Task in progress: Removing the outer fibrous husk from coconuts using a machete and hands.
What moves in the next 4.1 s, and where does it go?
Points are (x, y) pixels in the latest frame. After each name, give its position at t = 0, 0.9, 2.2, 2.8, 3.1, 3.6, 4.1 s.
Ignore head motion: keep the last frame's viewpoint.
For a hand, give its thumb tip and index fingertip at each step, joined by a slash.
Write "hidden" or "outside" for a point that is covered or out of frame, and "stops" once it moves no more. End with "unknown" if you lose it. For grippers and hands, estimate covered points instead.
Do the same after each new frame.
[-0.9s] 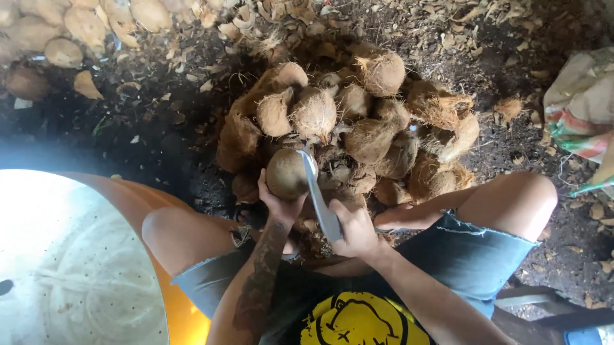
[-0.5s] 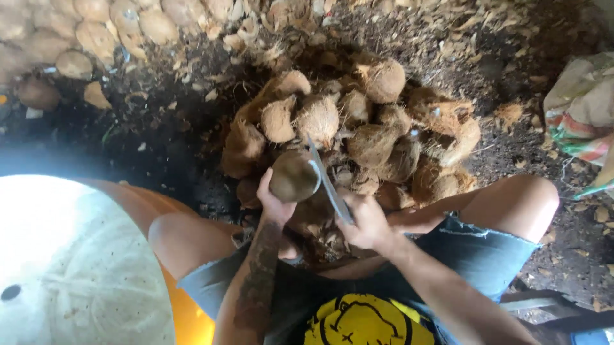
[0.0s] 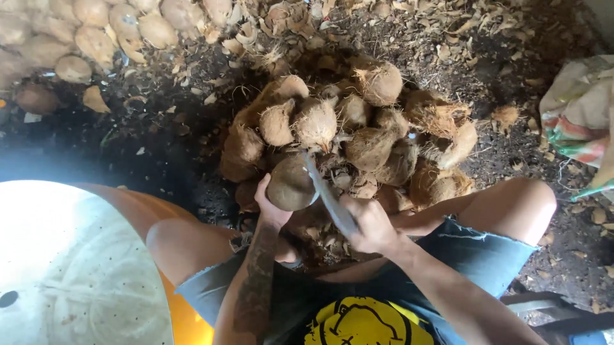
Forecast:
smooth brown peeled coconut: (293, 183) (298, 191) (304, 190) (313, 180) (334, 172) stops
machete: (329, 198) (327, 193) (362, 96) (341, 109) stops
left hand: (268, 175)/(282, 168) (277, 176)/(292, 174) (277, 173)/(292, 172) (290, 162)/(304, 165) (304, 175)/(306, 171) (322, 176)/(317, 164) (319, 179)/(316, 165)
right hand: (335, 223)/(338, 216) (339, 227)/(342, 221) (354, 139)/(360, 118) (303, 173)/(305, 155) (352, 145)/(331, 149) (347, 141)/(334, 144) (346, 145)/(332, 145)

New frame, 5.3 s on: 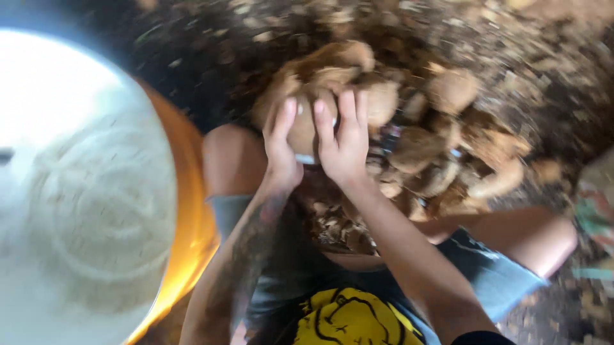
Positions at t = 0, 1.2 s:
smooth brown peeled coconut: (311, 126) (153, 286)
left hand: (293, 104)/(299, 98) (165, 266)/(131, 279)
right hand: (321, 106)/(327, 86) (194, 196)/(204, 181)

